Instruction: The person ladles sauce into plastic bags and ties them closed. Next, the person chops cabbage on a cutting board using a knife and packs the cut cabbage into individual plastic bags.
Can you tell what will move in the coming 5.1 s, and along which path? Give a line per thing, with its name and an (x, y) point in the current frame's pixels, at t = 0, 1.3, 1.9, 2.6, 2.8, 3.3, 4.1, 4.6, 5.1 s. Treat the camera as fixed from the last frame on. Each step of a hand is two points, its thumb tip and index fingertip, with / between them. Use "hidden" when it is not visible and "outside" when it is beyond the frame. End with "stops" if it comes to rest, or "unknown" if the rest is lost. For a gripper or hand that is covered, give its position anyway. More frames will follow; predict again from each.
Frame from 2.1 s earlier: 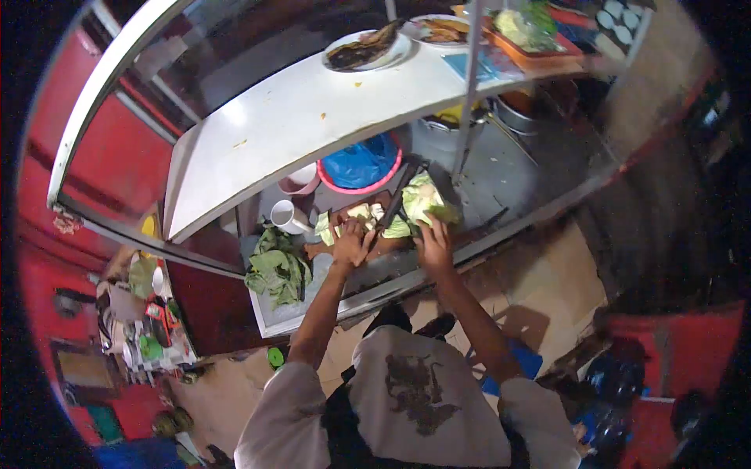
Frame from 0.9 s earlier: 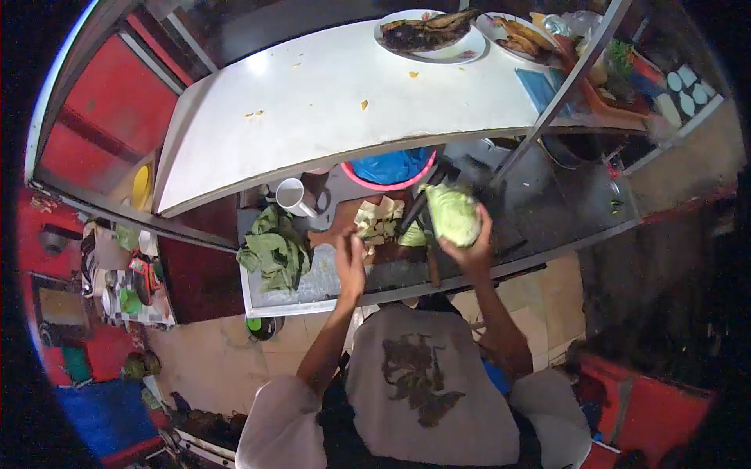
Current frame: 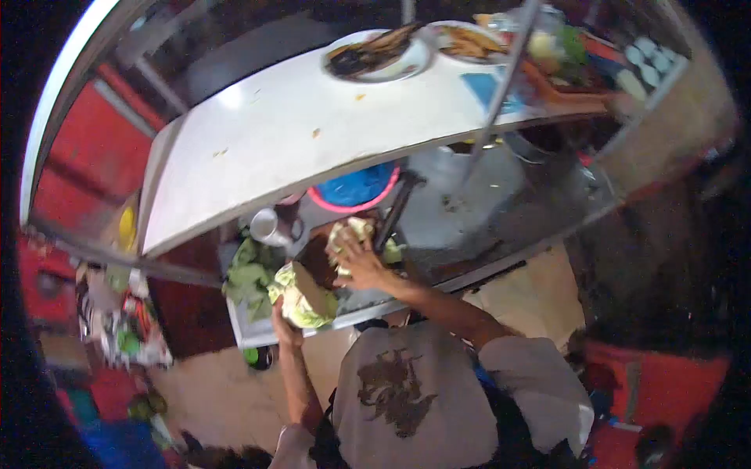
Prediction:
cabbage head: (304, 297) (296, 275) (302, 279) stops
red rectangular tray: (566, 77) (549, 70) (577, 75) (603, 165) (569, 226) (526, 239) stops
large clear plastic bag: (534, 23) (534, 23) (534, 23) (558, 58) (545, 131) (516, 178) (534, 156) (490, 184) (501, 268)
bunch of green herbs: (573, 49) (573, 49) (573, 49) (614, 109) (586, 193) (540, 221) (548, 203) (552, 177) (615, 53)
cabbage scraps: (544, 47) (544, 47) (544, 47) (578, 150) (544, 223) (506, 232) (518, 236) stops
left hand: (279, 299)/(291, 286) (338, 292)/(330, 283) (434, 277)/(427, 270) (599, 217)/(575, 167) (559, 261)/(536, 220) (502, 250)/(493, 232) (557, 187)/(576, 157) (539, 214)/(561, 161) (524, 266)/(521, 222)
right hand: (337, 282)/(330, 248) (577, 102)/(571, 87) (591, 86)/(595, 77) (624, 217)/(624, 208) (579, 276)/(577, 267) (526, 270)/(530, 256) (567, 237)/(581, 218) (570, 203)/(576, 193) (634, 77)/(623, 72)

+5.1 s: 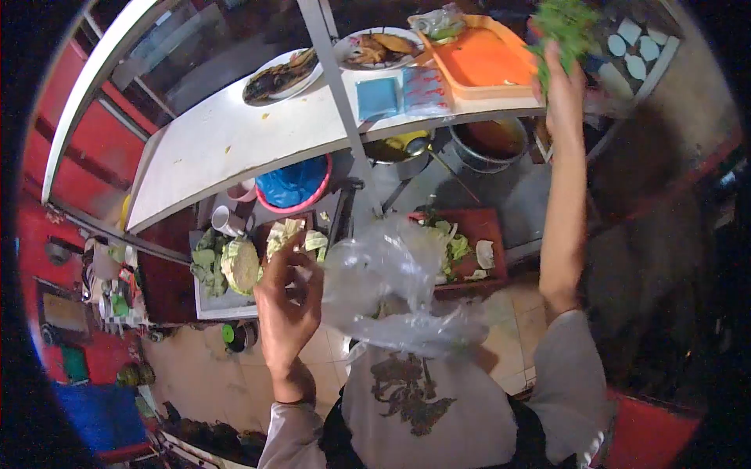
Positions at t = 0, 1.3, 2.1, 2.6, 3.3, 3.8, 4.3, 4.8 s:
red rectangular tray: (464, 249) (464, 249) (444, 267) (340, 364) (301, 380) (431, 241) stops
large clear plastic bag: (393, 281) (312, 388) (297, 367) (286, 385) (258, 404) (292, 413) outside (543, 214)
bunch of green herbs: (563, 32) hidden hidden (464, 53) stops
cabbage scraps: (451, 249) (451, 249) (430, 256) (331, 367) (314, 383) (298, 397) (398, 330) (485, 253)
left hand: (312, 276)/(302, 231) (289, 394)/(282, 389) (277, 377)/(270, 362) (240, 379)/(254, 350) (220, 428)/(225, 397) (212, 437)/(233, 398) outside/(557, 455) (468, 406)/(468, 363)
right hand: (552, 43)/(547, 43) (368, 409)/(351, 389) (487, 283)/(491, 279) (378, 361)/(381, 356) (333, 380)/(328, 373) (470, 256)/(470, 249) (454, 387)/(455, 341) (534, 262)/(542, 238)

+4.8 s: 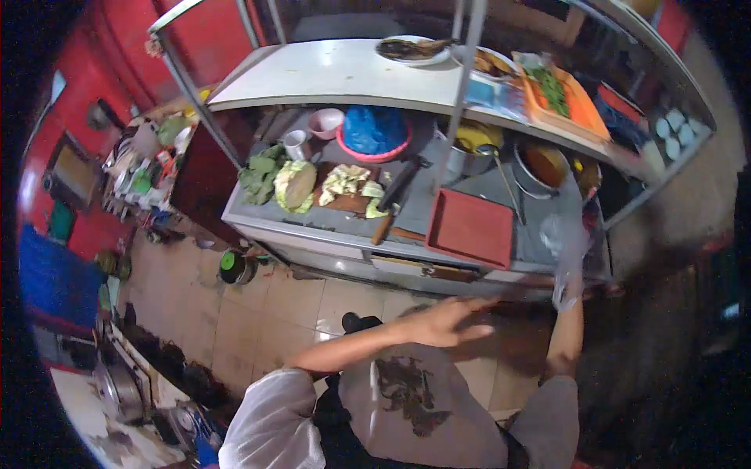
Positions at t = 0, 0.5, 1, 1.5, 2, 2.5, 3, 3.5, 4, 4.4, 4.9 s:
cabbage head: (296, 185) (296, 185) (296, 185) (296, 185) (296, 185) (296, 185) (296, 185) (297, 181) (320, 179) (327, 181) (326, 177)
large clear plastic bag: (567, 240) (546, 234) stops
cabbage scraps: (516, 245) (566, 227) stops
chopped cabbage pieces: (346, 182) (346, 182) (342, 179) (336, 196) (462, 224) (481, 236) stops
kitchen knife: (407, 234) (407, 234) hidden hidden hidden hidden hidden hidden (399, 208) (334, 178) (330, 180)
green cloth: (262, 174) (262, 174) (262, 174) (262, 174) (262, 174) (262, 174) (262, 174) (262, 174) (262, 159) (257, 147) (257, 147)
left hand: (490, 334)/(497, 297) (326, 187)/(325, 191) (319, 185)/(320, 178) (244, 178)/(245, 170) (369, 185)/(371, 170) (343, 174)/(344, 166) (429, 187)/(432, 167) (293, 193)/(280, 168) (306, 189)/(306, 164) (316, 185)/(313, 168) (316, 184)/(314, 166)
right hand: (548, 279)/(560, 263) (431, 212)/(426, 196) (330, 205)/(349, 162) (318, 188)/(326, 181) (453, 198)/(453, 203) (366, 203)/(373, 195) (412, 206)/(429, 202) (390, 227)/(402, 226) (368, 232)/(375, 228) (326, 197)/(336, 201) (322, 192)/(333, 196)

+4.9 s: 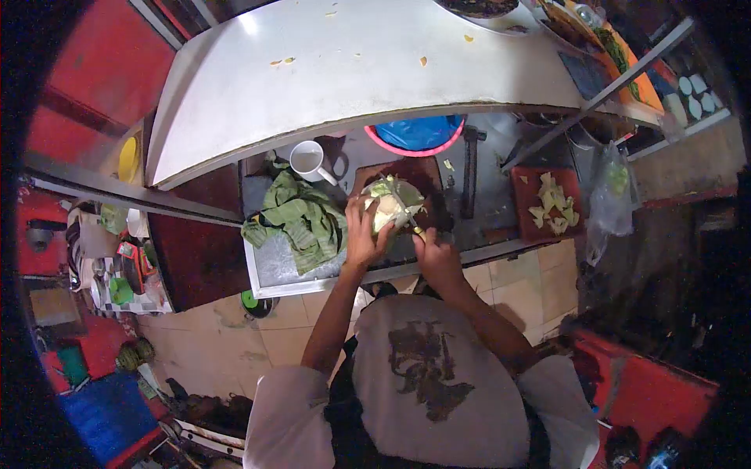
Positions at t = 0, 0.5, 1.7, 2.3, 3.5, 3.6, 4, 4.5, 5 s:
cabbage head: (391, 203) (392, 204) (339, 212) stops
kitchen knife: (402, 208) (403, 208) (460, 211) (444, 195) (425, 212) (427, 212) (416, 215) (419, 213) (422, 211)
cabbage wedge: hidden hidden (401, 186) (402, 176) (408, 201) (408, 199) (406, 197) (409, 204) (406, 194)
left hand: (391, 223)/(376, 199) (391, 223)/(377, 200) (343, 233)/(324, 202) (415, 189)/(374, 178) (408, 227)/(391, 210) (411, 223)/(395, 205) (406, 224)/(395, 203) (394, 221)/(424, 193) (416, 219)/(387, 190)
right hand: (414, 238)/(427, 235) (411, 234)/(422, 231) (465, 250)/(468, 249) (450, 210)/(451, 222) (432, 230)/(438, 227) (433, 229)/(439, 226) (425, 242)/(435, 238) (439, 260)/(440, 249) (436, 240)/(442, 237)

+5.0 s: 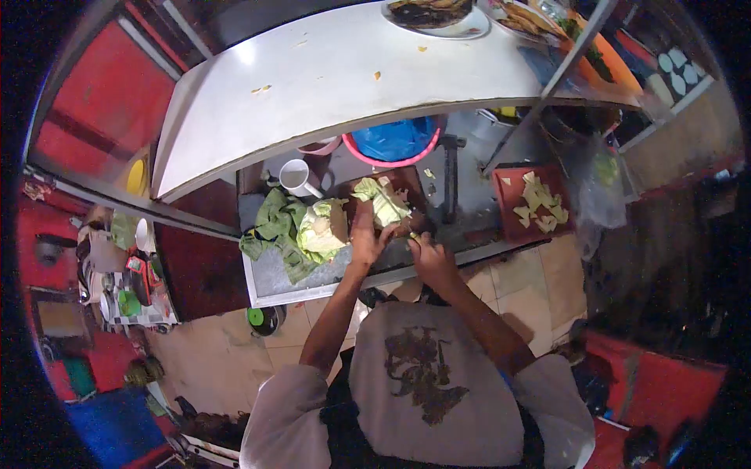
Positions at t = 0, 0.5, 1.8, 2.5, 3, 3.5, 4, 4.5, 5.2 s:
red rectangular tray: (533, 202) (533, 202) (533, 202) (540, 208) (517, 252) (515, 395) outside outside outside
chopped cabbage pieces: (540, 203) (540, 203) (540, 203) (543, 205) (520, 246) (520, 396) outside outside outside
kitchen knife: (399, 217) (398, 216) (444, 207) hidden hidden hidden hidden hidden hidden
cabbage wedge: (384, 202) (385, 201) (389, 203) (540, 208) hidden hidden hidden hidden hidden
left hand: (396, 226)/(367, 200) (393, 223)/(373, 200) (401, 207)/(380, 186) (536, 212)/(531, 186) (506, 282)/(516, 234) (504, 409)/(546, 389) (481, 413)/(484, 409) (530, 427)/(534, 426) (530, 363)/(527, 356)
right hand: (413, 244)/(421, 241) (411, 242)/(423, 240) (444, 245)/(450, 232) (535, 232)/(545, 236) (505, 287)/(509, 284) (490, 411)/(489, 414) (468, 465)/(459, 465) (495, 404)/(490, 409) (456, 421)/(456, 420)

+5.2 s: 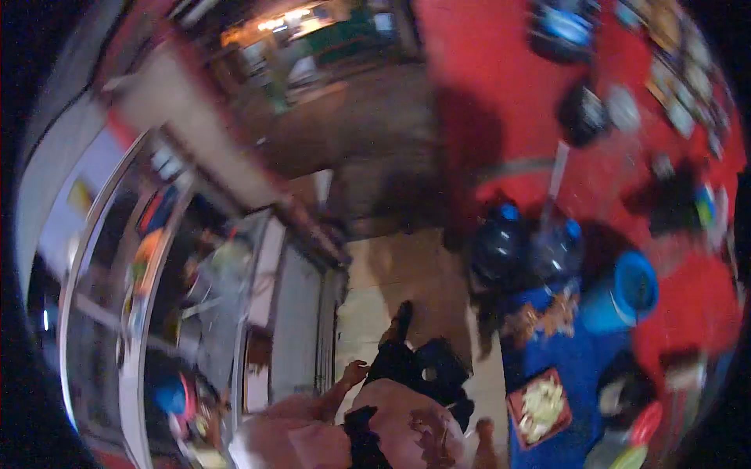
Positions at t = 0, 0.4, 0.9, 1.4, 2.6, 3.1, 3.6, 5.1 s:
red-patterned pack of small plastic bags: (140, 308) (140, 308) (141, 304) hidden hidden (481, 421) (348, 358) hidden
left hand: (370, 364)/(367, 363) (265, 330)/(264, 329) (147, 309)/(141, 304) (282, 309)/(286, 311) (276, 329)/(266, 325) (265, 348)/(262, 349) (332, 349)/(338, 351) (366, 354)/(366, 351)
right hand: (477, 417)/(479, 417) (440, 376)/(442, 374) (360, 343)/(363, 339) (373, 358)/(360, 359) (451, 380)/(445, 388) (486, 392)/(478, 397) (345, 353)/(353, 343) (362, 338)/(360, 333)

